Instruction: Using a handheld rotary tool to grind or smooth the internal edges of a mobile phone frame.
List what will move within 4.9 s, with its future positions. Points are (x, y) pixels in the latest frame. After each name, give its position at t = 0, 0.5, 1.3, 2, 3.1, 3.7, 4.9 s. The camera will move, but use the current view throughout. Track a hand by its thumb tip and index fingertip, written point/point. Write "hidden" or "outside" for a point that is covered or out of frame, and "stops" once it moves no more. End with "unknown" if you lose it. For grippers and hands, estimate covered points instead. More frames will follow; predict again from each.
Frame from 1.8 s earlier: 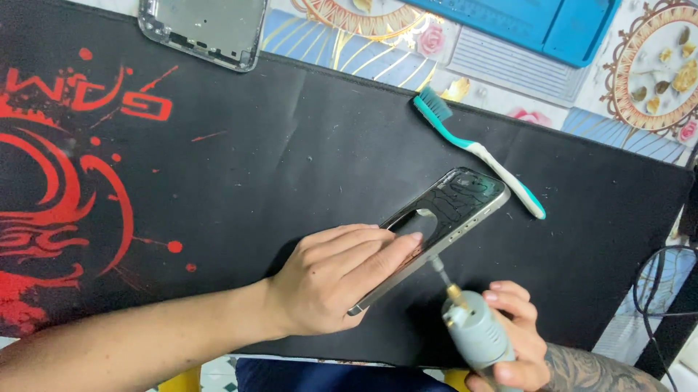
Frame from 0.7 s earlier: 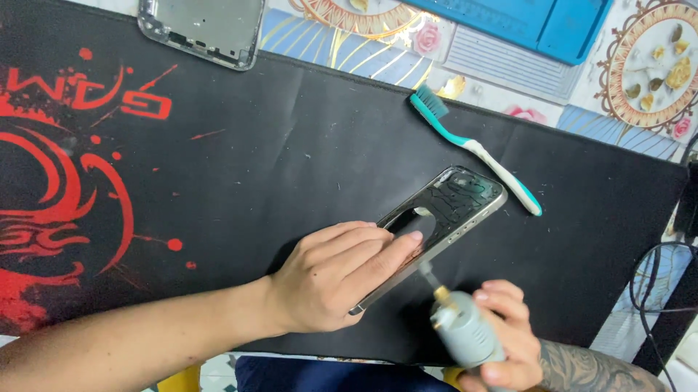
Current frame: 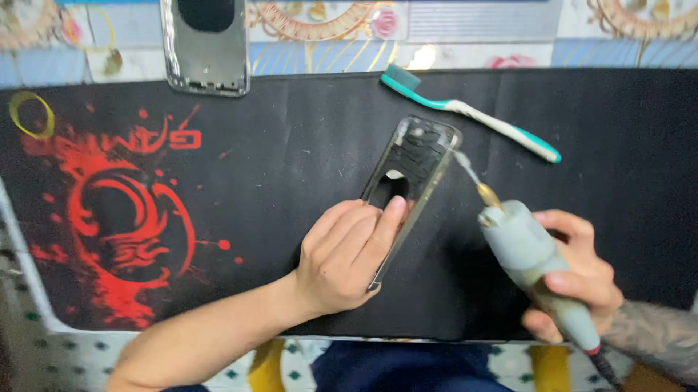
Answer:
black phone housing with silver edges: (400, 196) (432, 207) (450, 193) (438, 187) (381, 194) (372, 198) (378, 203)
gray handheld rotary tool: (532, 261) (553, 291) (552, 299) (499, 299) (485, 303) (472, 304) (472, 300)
left hand: (392, 230)/(398, 204) (419, 256)/(429, 221) (436, 230)/(446, 197) (412, 216)/(432, 192) (354, 220)/(377, 199) (345, 229)/(366, 202) (352, 238)/(371, 209)
right hand: (537, 321)/(550, 280) (549, 349)/(566, 318) (549, 330)/(536, 319) (493, 331)/(474, 310) (477, 343)/(480, 331) (459, 341)/(461, 334) (462, 338)/(465, 330)

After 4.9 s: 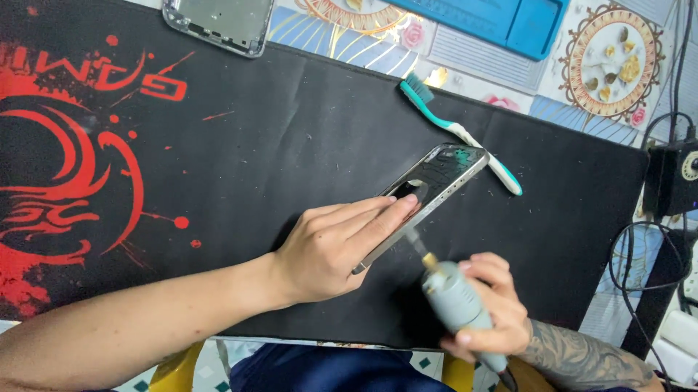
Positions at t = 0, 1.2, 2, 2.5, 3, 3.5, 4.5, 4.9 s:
gray handheld rotary tool: (461, 308) (462, 306) (460, 307) (455, 310) (453, 318) (454, 314) (473, 297) (474, 301)
right hand: (445, 344)/(458, 336) (447, 342)/(462, 335) (448, 346)/(464, 338) (442, 349)/(457, 341) (437, 353)/(450, 346) (439, 348)/(455, 343) (458, 334)/(479, 324) (459, 338)/(481, 327)

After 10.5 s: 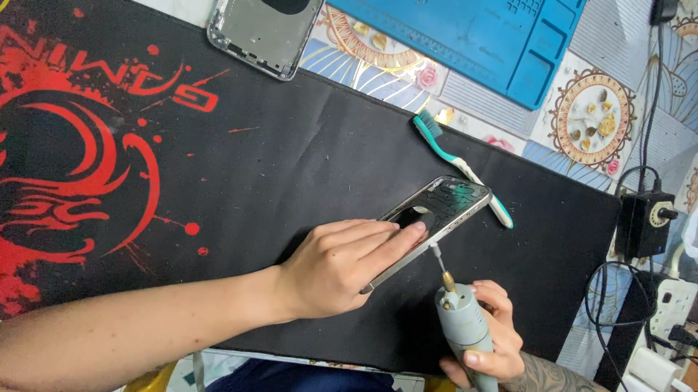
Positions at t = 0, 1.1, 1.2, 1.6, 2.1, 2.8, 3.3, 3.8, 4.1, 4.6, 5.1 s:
gray handheld rotary tool: (466, 328) (476, 319) (476, 319) (477, 317) (472, 321) stops
left hand: (377, 253)/(420, 230) (384, 253)/(421, 232) (382, 253)/(421, 230) (386, 255)/(421, 232) (385, 254)/(422, 234) (388, 252)/(423, 231) (385, 255)/(422, 232) (385, 251)/(421, 232) (384, 252)/(422, 231) (391, 260)/(421, 232) (381, 252)/(420, 231)
right hand: (447, 365)/(471, 354) (455, 350)/(477, 345) (456, 353)/(477, 345) (459, 351)/(481, 343) (454, 357)/(474, 349) (454, 354)/(475, 348) (457, 351)/(480, 345) (459, 351)/(479, 344) (455, 351)/(477, 345) stops

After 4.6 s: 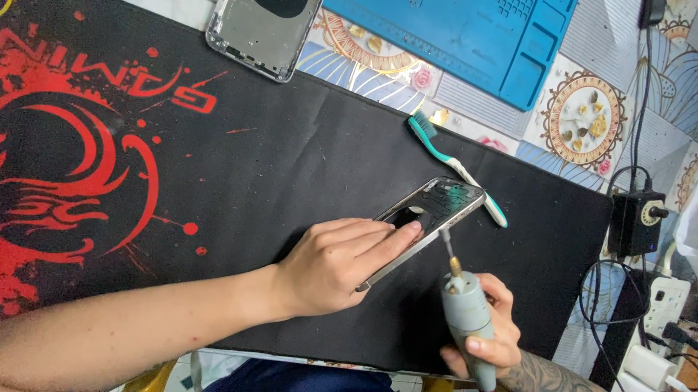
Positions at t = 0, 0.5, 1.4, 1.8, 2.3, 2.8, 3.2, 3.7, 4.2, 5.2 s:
gray handheld rotary tool: (468, 316) (467, 318) (471, 316) (467, 319) (477, 312) (474, 314) (485, 318) (465, 324) (468, 316) (476, 311)
left hand: (386, 256)/(415, 229) (376, 249)/(414, 228) (377, 249)/(414, 228) (372, 252)/(414, 227) (371, 248)/(415, 227) (376, 254)/(414, 225) (366, 250)/(414, 226) (368, 248)/(419, 229) (366, 247)/(419, 230) (362, 252)/(416, 230)
right hand: (449, 349)/(472, 341) (448, 352)/(469, 342) (454, 348)/(475, 341) (449, 354)/(469, 345) (457, 345)/(479, 337) (457, 350)/(477, 340) (479, 365)/(496, 345) (453, 365)/(471, 351) (453, 352)/(471, 344) (459, 346)/(480, 336)

